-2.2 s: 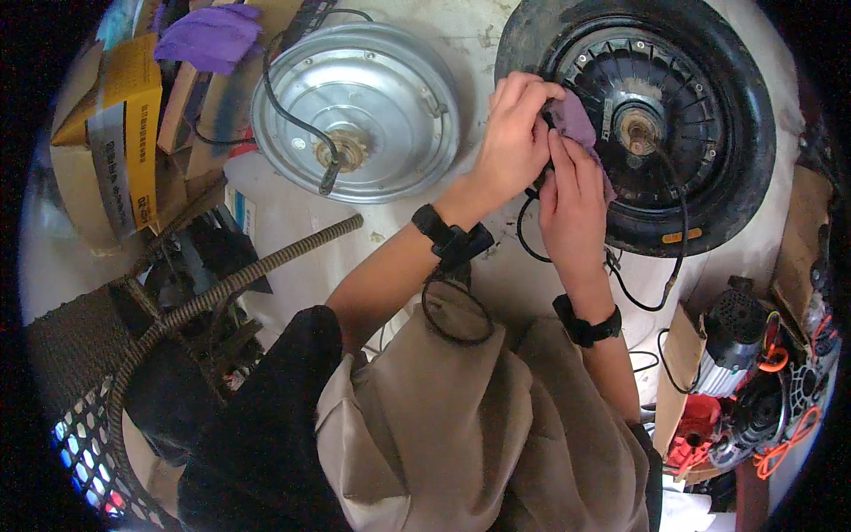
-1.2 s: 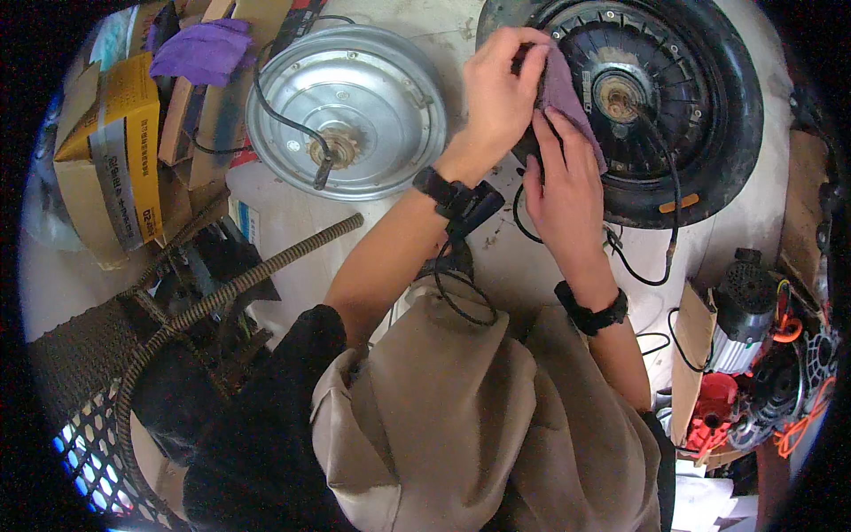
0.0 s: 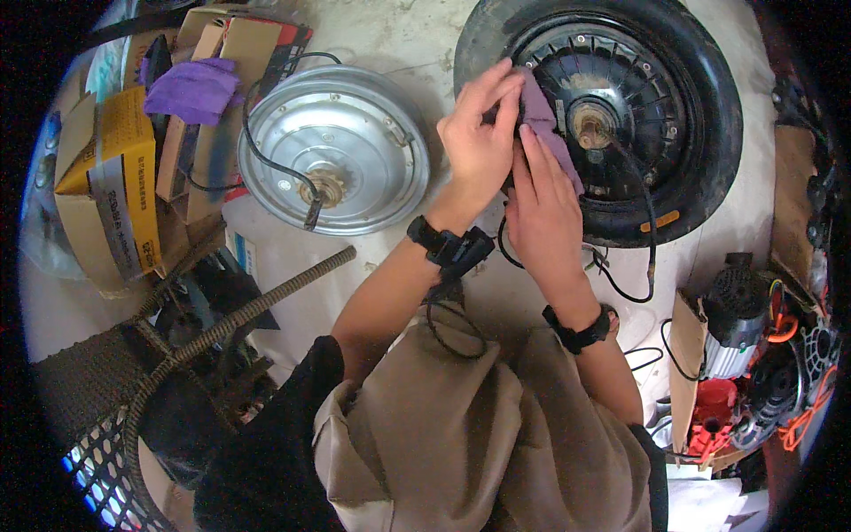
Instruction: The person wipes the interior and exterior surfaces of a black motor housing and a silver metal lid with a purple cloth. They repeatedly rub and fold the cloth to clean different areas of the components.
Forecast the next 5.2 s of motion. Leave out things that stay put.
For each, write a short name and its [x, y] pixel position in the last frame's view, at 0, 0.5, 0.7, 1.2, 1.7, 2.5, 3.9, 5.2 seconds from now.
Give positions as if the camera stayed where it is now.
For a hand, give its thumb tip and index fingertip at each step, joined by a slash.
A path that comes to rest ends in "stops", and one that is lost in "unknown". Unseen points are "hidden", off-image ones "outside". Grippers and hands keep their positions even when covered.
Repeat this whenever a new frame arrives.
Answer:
purple and dark gray cleaning cloth: [541, 120] [537, 123] [543, 129] [542, 124] [540, 207] [671, 172] [521, 145] [566, 189]
left hand: [511, 93]/[502, 66] [517, 84]/[516, 60] [519, 87]/[502, 46] [521, 99]/[518, 62] [507, 204]/[513, 194] [652, 102]/[658, 79] [501, 151]/[507, 141] [533, 203]/[552, 185]
right hand: [523, 190]/[520, 144] [502, 203]/[508, 152] [502, 197]/[507, 156] [524, 206]/[524, 166] [566, 268]/[559, 227] [680, 120]/[681, 110] [515, 205]/[530, 158] [575, 218]/[589, 191]

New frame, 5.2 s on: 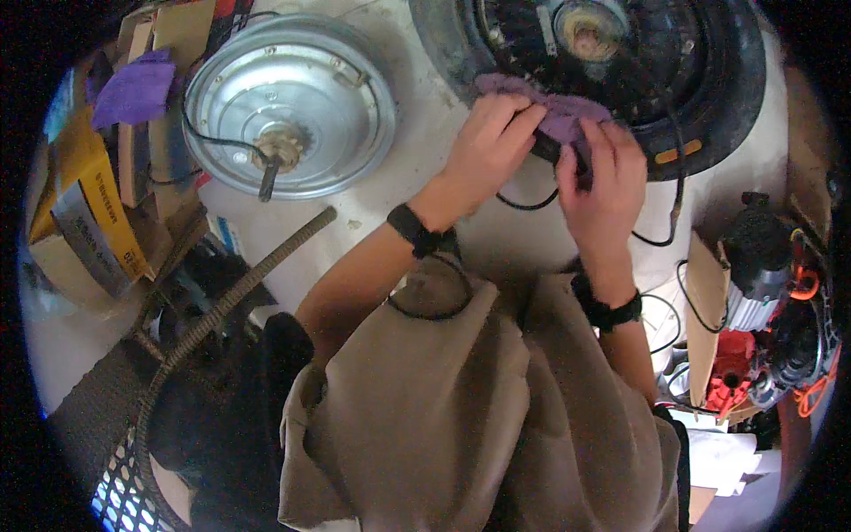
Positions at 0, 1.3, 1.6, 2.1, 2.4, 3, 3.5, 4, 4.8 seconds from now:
purple and dark gray cleaning cloth: [558, 117] [626, 101] [593, 124] [614, 94] [623, 69] [632, 92] [551, 95] [651, 220] outside
left hand: [521, 135]/[541, 113] [593, 125]/[610, 93] [567, 149]/[571, 126] [592, 161]/[599, 160] [590, 166]/[611, 152] [594, 170]/[612, 131] [547, 155]/[530, 98] [573, 232]/[598, 182] outside
right hand: [572, 150]/[586, 118] [611, 131]/[630, 121] [563, 166]/[589, 139] [601, 106]/[669, 73] [627, 97]/[673, 68] [656, 109]/[681, 74] [553, 155]/[581, 111] [546, 129]/[577, 96] outside

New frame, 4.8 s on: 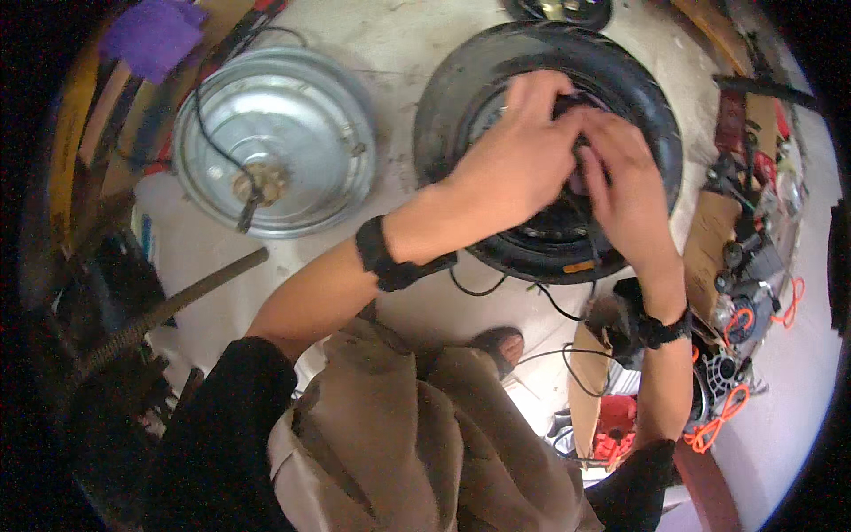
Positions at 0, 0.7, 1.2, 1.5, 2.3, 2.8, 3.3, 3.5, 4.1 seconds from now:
purple and dark gray cleaning cloth: [577, 120] [559, 127] [578, 157] [669, 354] [677, 288] [641, 168] [645, 156] [638, 154] [648, 152]
left hand: [569, 149]/[593, 111] [551, 139]/[571, 106] [548, 167]/[579, 135] [633, 336]/[695, 324] [641, 339]/[653, 311] [600, 182]/[630, 160] [603, 179]/[627, 161] [605, 173]/[627, 153] [604, 180]/[621, 159]
right hand: [606, 152]/[601, 116] [585, 150]/[590, 125] [598, 194]/[604, 171] [658, 334]/[689, 313] [679, 306]/[688, 276] [645, 201]/[681, 162] [656, 187]/[658, 141] [651, 140]/[643, 99] [670, 169]/[662, 130]

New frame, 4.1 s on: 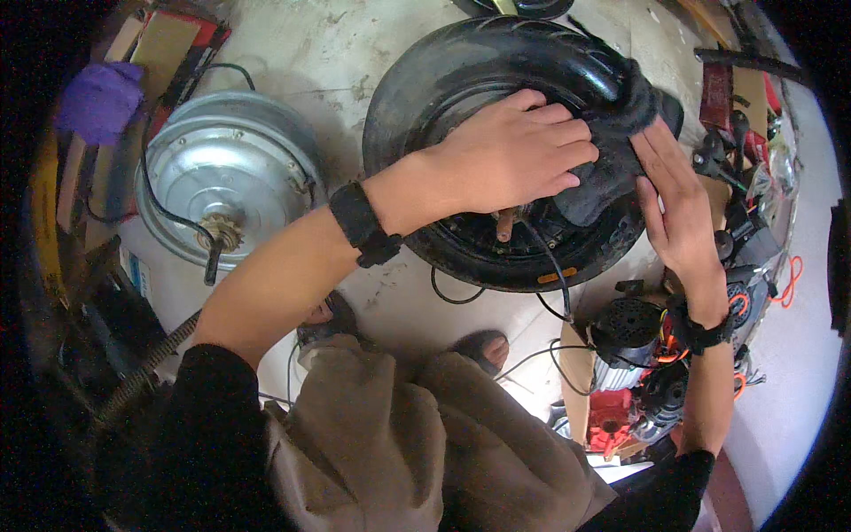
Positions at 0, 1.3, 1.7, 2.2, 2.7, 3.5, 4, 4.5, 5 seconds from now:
purple and dark gray cleaning cloth: [614, 149] [594, 125] [623, 190] [619, 188] [628, 192] [629, 208] [622, 188] [622, 183] [622, 199]
left hand: [565, 184]/[583, 159] [565, 178]/[586, 163] [564, 181]/[591, 167] [569, 212]/[585, 202] [575, 222]/[585, 212] [578, 227]/[593, 218] [570, 216]/[591, 210] [565, 201]/[591, 195] [580, 195]/[599, 183]
right hand: [640, 166]/[629, 122] [623, 114]/[595, 74] [618, 260]/[628, 215] [618, 247]/[627, 206] [606, 262]/[615, 223] [607, 256]/[620, 222] [627, 212]/[633, 175] [618, 255]/[626, 214] [641, 218]/[674, 195]

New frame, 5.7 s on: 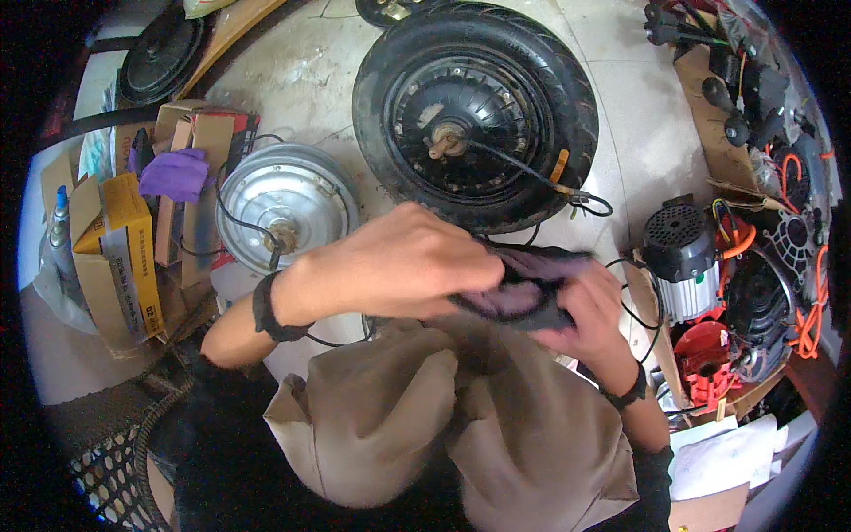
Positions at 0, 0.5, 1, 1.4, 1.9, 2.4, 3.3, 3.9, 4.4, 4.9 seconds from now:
purple and dark gray cleaning cloth: [521, 286] [474, 277] [461, 271] [443, 230] [377, 164] [386, 91] [379, 121] [427, 68] [426, 78] [403, 102]
left hand: [465, 309]/[456, 283] [432, 303]/[432, 282] [416, 273]/[412, 260] [400, 249]/[396, 232] [356, 119]/[327, 125] [396, 73]/[391, 36] [417, 35]/[379, 27] [405, 61]/[381, 53] [395, 48]/[383, 50] [393, 58]/[359, 46]
right hand: [532, 320]/[559, 304] [511, 297]/[534, 284] [509, 293]/[527, 284] [504, 245]/[496, 227] [422, 195]/[402, 158] [366, 182]/[375, 125] [379, 98]/[383, 84] [455, 36]/[439, 24] [457, 46]/[442, 36] [377, 84]/[379, 71]

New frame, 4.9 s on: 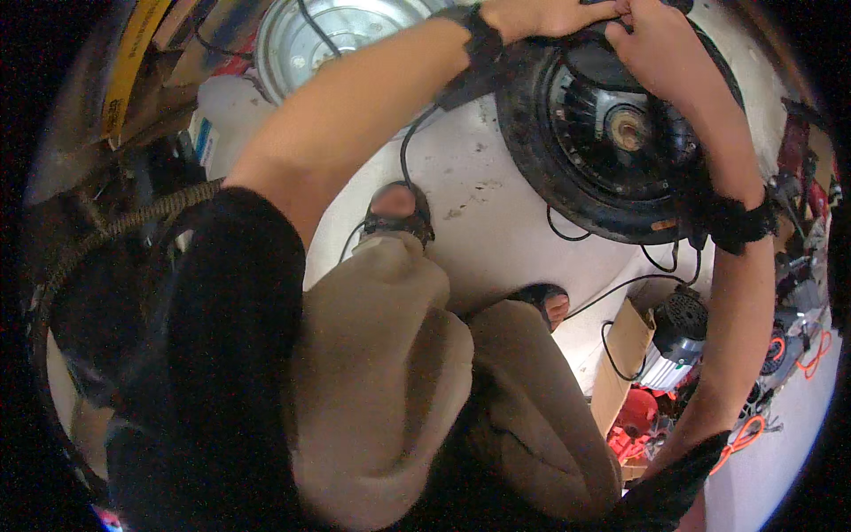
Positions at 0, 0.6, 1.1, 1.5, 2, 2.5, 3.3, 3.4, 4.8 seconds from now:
purple and dark gray cleaning cloth: [598, 51] [608, 15] [649, 4] [622, 22] [625, 17] [638, 36] [626, 66] [632, 52] [637, 44]
left hand: [619, 10]/outside [585, 52]/[613, 20] [639, 32]/outside [608, 23]/outside [611, 10]/outside [618, 19]/outside [605, 90]/[604, 76] [609, 80]/[608, 65] [604, 64]/[629, 29]
right hand: [617, 24]/[624, 17] [615, 64]/[614, 28] [667, 40]/[669, 5] [646, 15]/outside [638, 13]/outside [665, 26]/[660, 11] [656, 92]/[639, 67] [658, 82]/[645, 59] [675, 59]/[671, 43]

